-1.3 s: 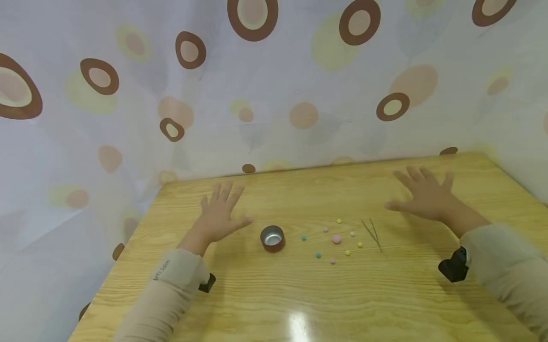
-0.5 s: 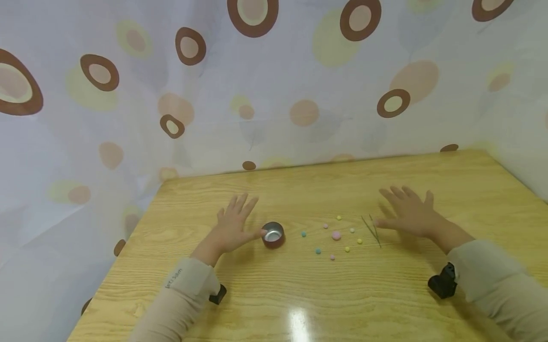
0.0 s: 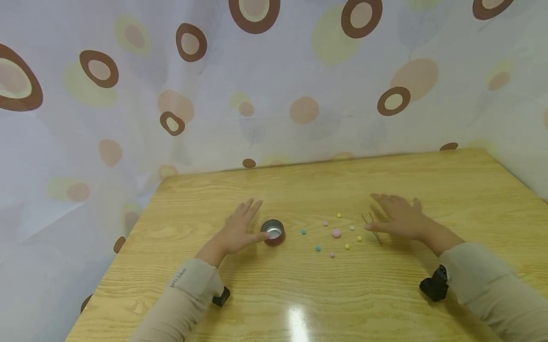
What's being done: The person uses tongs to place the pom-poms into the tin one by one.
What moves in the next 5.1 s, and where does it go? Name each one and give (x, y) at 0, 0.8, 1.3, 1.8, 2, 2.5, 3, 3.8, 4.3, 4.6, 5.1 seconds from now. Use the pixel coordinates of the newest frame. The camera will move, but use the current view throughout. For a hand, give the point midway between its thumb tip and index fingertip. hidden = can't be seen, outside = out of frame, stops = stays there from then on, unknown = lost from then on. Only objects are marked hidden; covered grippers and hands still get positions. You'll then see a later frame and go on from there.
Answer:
small metal tongs: (372, 228) (372, 228) (369, 224) (368, 221) (367, 221) (365, 218) (367, 215) (366, 213) (368, 212) (367, 213) (368, 220)
right hand: (371, 208) (370, 219) (370, 226) (375, 227) (377, 226) (378, 224) (378, 222) (375, 216) (373, 212) (373, 214) (373, 218)

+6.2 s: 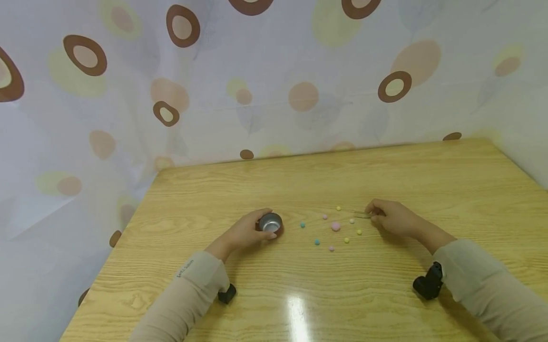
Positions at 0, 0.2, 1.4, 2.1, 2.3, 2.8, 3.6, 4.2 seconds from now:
small metal tongs: (363, 215) (362, 219) (359, 222) (359, 222) (359, 221) (358, 218) (342, 215) (323, 215)
white pom-pom: (352, 220) (352, 220) (352, 220) (350, 222) (351, 221) (349, 218) (334, 215) (314, 214)
right hand: (371, 214) (370, 216) (366, 219) (366, 219) (366, 218) (366, 216) (350, 212) (332, 213)

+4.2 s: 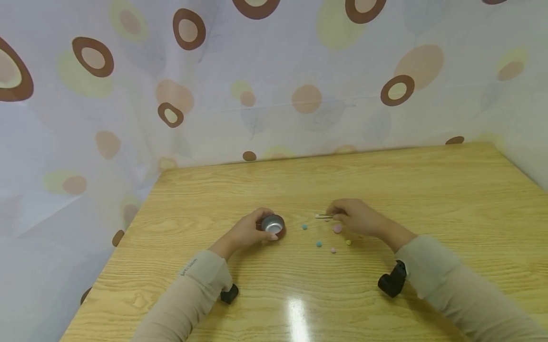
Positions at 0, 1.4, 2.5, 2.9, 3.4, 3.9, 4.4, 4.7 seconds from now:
small metal tongs: (325, 217) (293, 219) (287, 222) (287, 221) (292, 218) (303, 213) (318, 209) (329, 208)
white pom-pom: (317, 216) (285, 218) (276, 228) (276, 228) hidden hidden hidden hidden
right hand: (335, 214) (303, 216) (292, 218) (294, 218) (302, 214) (313, 211) (328, 208) (338, 207)

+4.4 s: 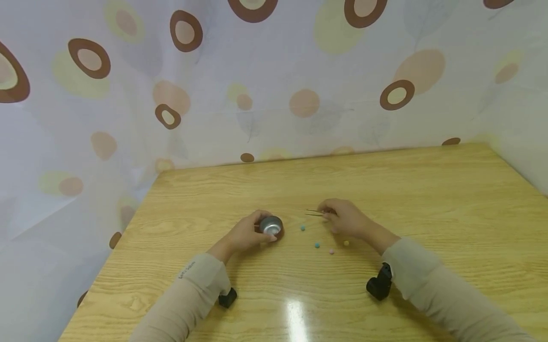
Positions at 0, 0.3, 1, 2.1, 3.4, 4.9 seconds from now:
small metal tongs: (315, 213) (326, 212) (344, 208) (347, 212) (344, 212) (299, 219)
yellow pom-pom: (339, 212) (339, 212) (339, 212) (339, 212) (337, 211) (291, 217)
right hand: (325, 212) (335, 211) (354, 207) (356, 210) (353, 212) (309, 217)

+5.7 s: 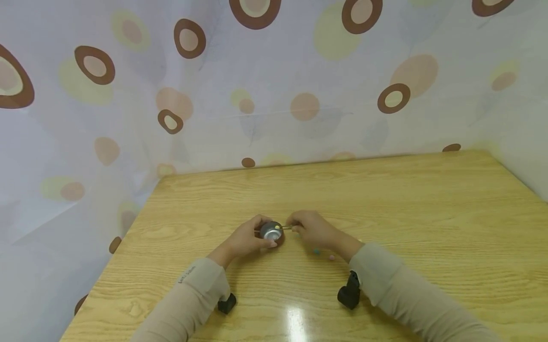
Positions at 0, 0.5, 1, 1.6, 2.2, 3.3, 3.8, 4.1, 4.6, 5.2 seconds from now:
small metal tongs: (286, 227) (286, 230) (287, 231) (294, 227) (312, 225) (344, 223) (358, 229) (364, 233) (369, 240) (369, 242)
right hand: (296, 226) (294, 228) (296, 228) (305, 224) (321, 222) (353, 222) (366, 228) (372, 231) (377, 238) (377, 239)

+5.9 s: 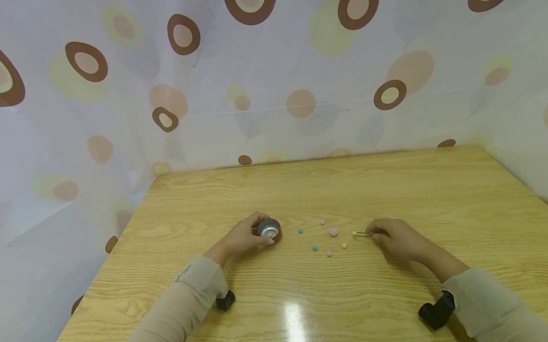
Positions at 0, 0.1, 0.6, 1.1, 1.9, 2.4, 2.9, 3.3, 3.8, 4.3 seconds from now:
small metal tongs: (363, 234) (362, 233) (349, 229) (332, 222) (314, 220) (296, 222) (289, 223) stops
yellow pom-pom: (355, 233) (353, 232) (341, 228) (322, 220) (305, 218) (288, 222) (281, 223) (275, 224) (274, 229) hidden
right hand: (372, 232) (370, 231) (359, 227) (342, 220) (324, 219) (308, 221) (299, 222) (295, 222) stops

